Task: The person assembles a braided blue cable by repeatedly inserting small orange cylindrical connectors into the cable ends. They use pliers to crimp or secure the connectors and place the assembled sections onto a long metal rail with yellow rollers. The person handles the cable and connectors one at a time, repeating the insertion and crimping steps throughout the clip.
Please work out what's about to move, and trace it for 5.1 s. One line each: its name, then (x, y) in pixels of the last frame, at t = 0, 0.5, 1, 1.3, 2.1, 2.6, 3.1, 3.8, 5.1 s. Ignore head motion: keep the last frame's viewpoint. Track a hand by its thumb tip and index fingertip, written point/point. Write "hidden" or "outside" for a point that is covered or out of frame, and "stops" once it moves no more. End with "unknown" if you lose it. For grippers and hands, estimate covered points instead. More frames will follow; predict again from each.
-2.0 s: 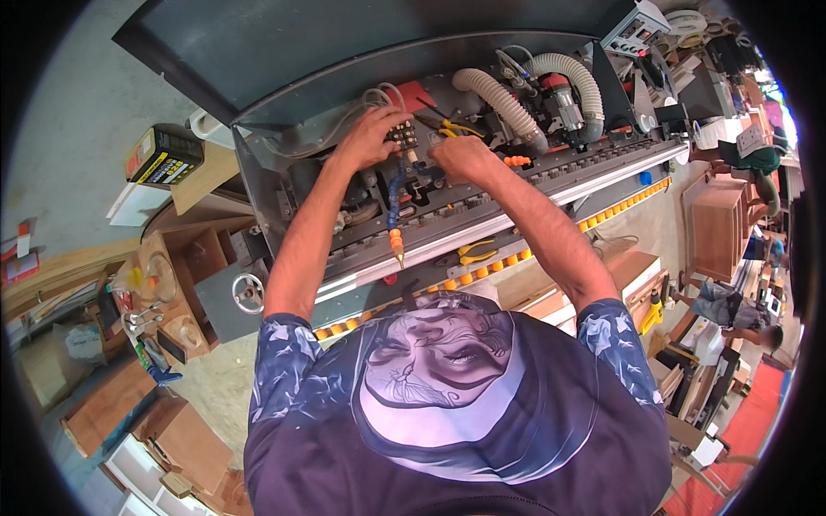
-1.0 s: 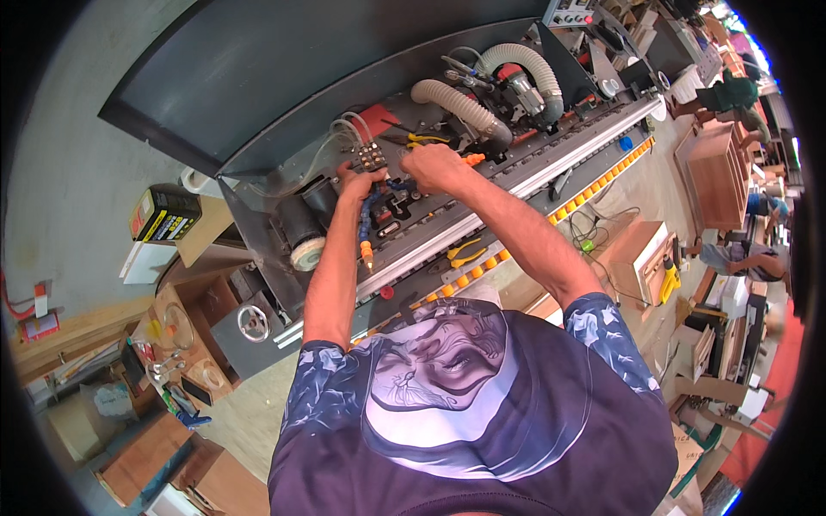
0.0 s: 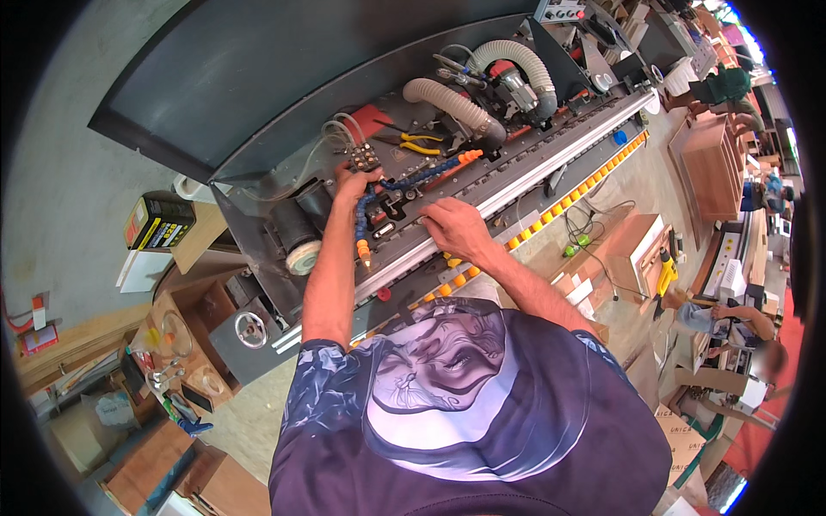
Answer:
small brass nozzle tip: hidden hidden hidden hidden (496, 221) (496, 221) (496, 221) (508, 213) (475, 168)
left hand: (380, 172)/(352, 162) (372, 176)/(342, 163) (311, 193)/(300, 184) (333, 225)/(330, 202) (490, 257)/(479, 248) (490, 236)/(480, 229) (466, 181)/(439, 162) (463, 174)/(457, 162) (458, 173)/(444, 169)
right hand: (427, 222)/(425, 215) (453, 253)/(451, 242) (506, 245)/(503, 237) (501, 222)/(499, 214) (501, 225)/(498, 220) (502, 220)/(497, 216) (510, 219)/(502, 214) (508, 210)/(505, 206) (478, 171)/(477, 166)

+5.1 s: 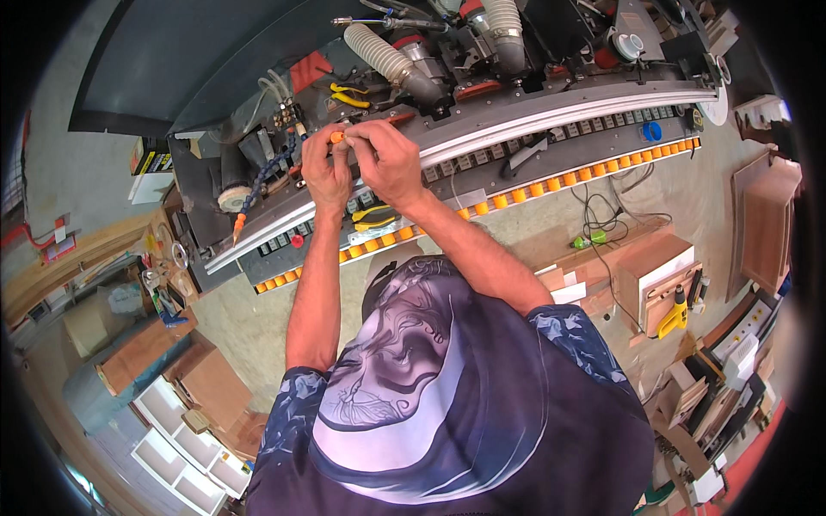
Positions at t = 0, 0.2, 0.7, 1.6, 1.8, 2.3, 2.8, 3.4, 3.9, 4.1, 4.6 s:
left hand: (348, 137)/(341, 130) (347, 142)/(341, 134) (347, 137)/(342, 130) (345, 137)/(340, 129) (345, 138)/(339, 130) (343, 138)/(337, 129) (335, 142)/(329, 130) (331, 149)/(330, 131) (337, 150)/(332, 136) (334, 152)/(330, 139) (330, 151)/(326, 139)
right hand: (356, 139)/(353, 133) (356, 144)/(353, 138) (357, 141)/(353, 135) (353, 141)/(353, 135) (354, 140)/(352, 135) (352, 142)/(352, 139) (359, 139)/(350, 130) (333, 151)/(325, 139) (332, 158)/(321, 138) (336, 158)/(324, 143) (329, 157)/(322, 145)

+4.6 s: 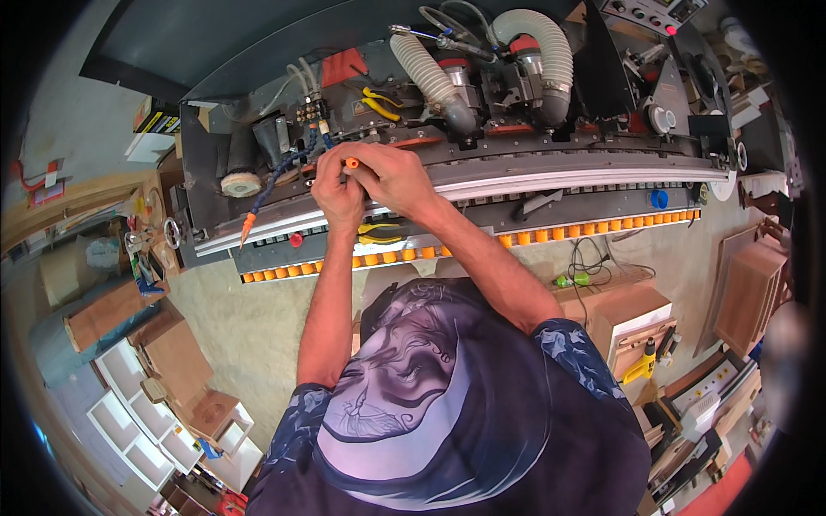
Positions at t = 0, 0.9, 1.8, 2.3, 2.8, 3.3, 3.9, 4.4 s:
small brass nozzle tip: hidden hidden hidden hidden hidden hidden (388, 156) (424, 217)
left hand: (353, 160)/(352, 147) (372, 154)/(360, 144) (368, 172)/(332, 149) (365, 171)/(332, 151) (365, 171)/(335, 151) (367, 170)/(337, 150) (373, 167)/(340, 151) (377, 169)/(343, 150)
right hand: (354, 169)/(350, 155) (445, 231)/(436, 219) (485, 226)/(487, 224) (464, 249)/(478, 246) (465, 248)/(477, 246) (470, 233)/(481, 235) (395, 173)/(400, 166) (429, 217)/(432, 213)

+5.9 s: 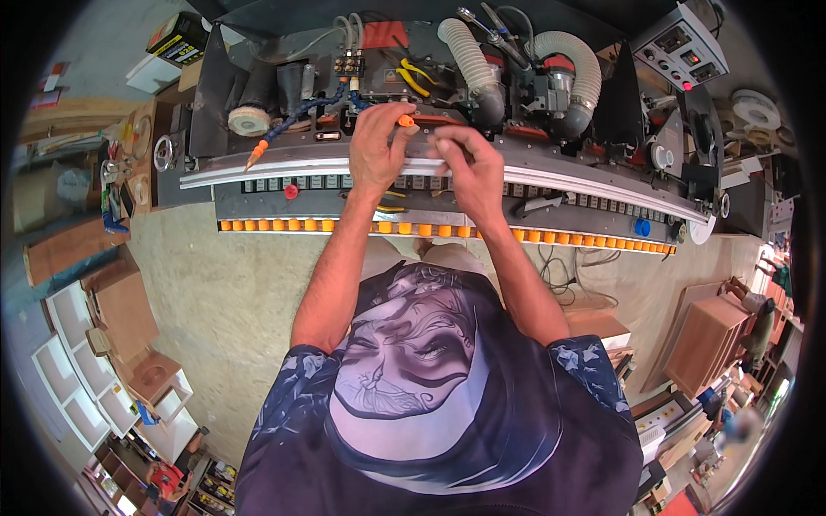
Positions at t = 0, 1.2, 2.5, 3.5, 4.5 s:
small brass nozzle tip: (434, 137) (419, 121) (417, 124) (416, 124) (424, 123)
right hand: (442, 145)/(436, 134) (424, 130)/(429, 121) (423, 130)/(423, 123) (428, 128)/(425, 120) (428, 128)/(428, 118)

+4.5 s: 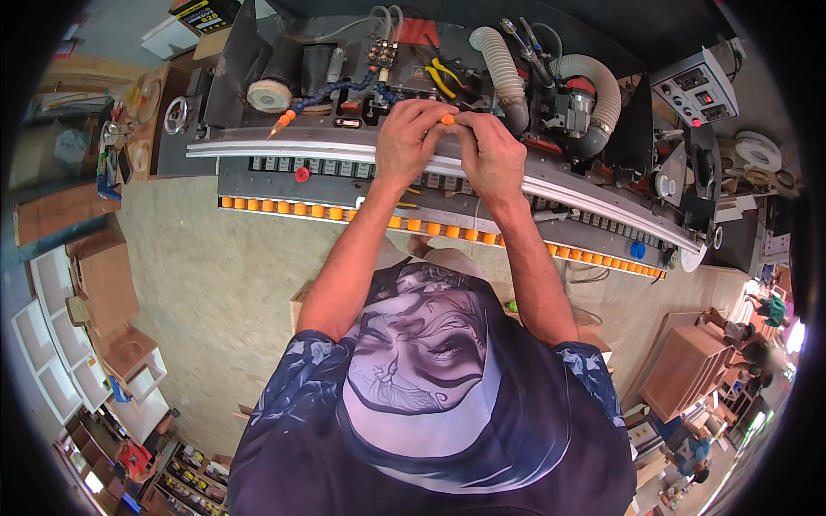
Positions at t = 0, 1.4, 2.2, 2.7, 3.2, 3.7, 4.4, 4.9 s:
small brass nozzle tip: (457, 123) (451, 123) (458, 123) (472, 126) (473, 128) (479, 128) (468, 126) (449, 122)
right hand: (460, 128)/(462, 119) (455, 130)/(458, 123) (464, 128)/(459, 117) (471, 132)/(472, 118) (475, 132)/(475, 121) (482, 131)/(482, 123) (475, 132)/(472, 125) (455, 130)/(457, 122)

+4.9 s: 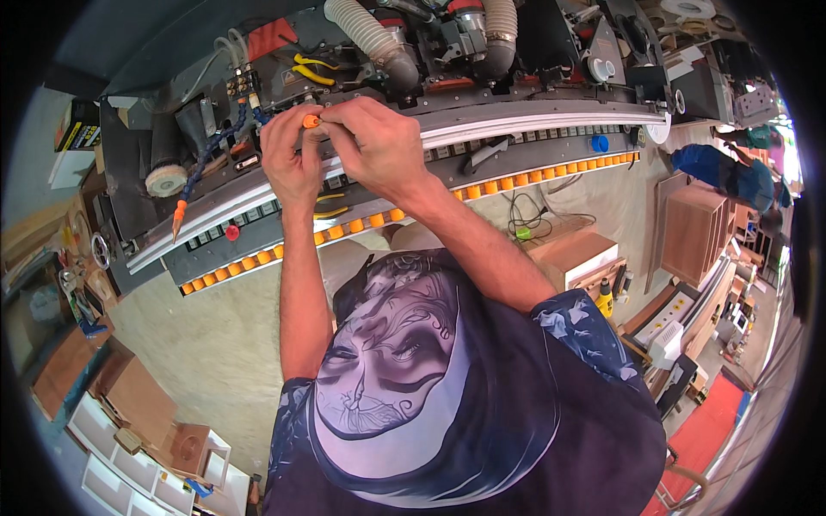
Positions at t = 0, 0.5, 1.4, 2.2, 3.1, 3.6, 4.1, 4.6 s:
blue segmented hose with orange tip: (299, 120) (299, 120) (293, 119) (299, 120) (282, 118) stops
small brass nozzle tip: (321, 123) (320, 122) (330, 117) (337, 114) hidden hidden hidden hidden
left hand: (324, 122)/(316, 109) (324, 122)/(316, 109) (328, 126)/(322, 108) (336, 122)/(328, 106) (290, 127)/(288, 108) stops
right hand: (333, 127)/(330, 118) (331, 127)/(324, 117) (349, 119)/(344, 112) (347, 112)/(340, 108) (287, 130)/(294, 116) (282, 135)/(287, 120) (292, 124)/(297, 113) (292, 130)/(301, 117)

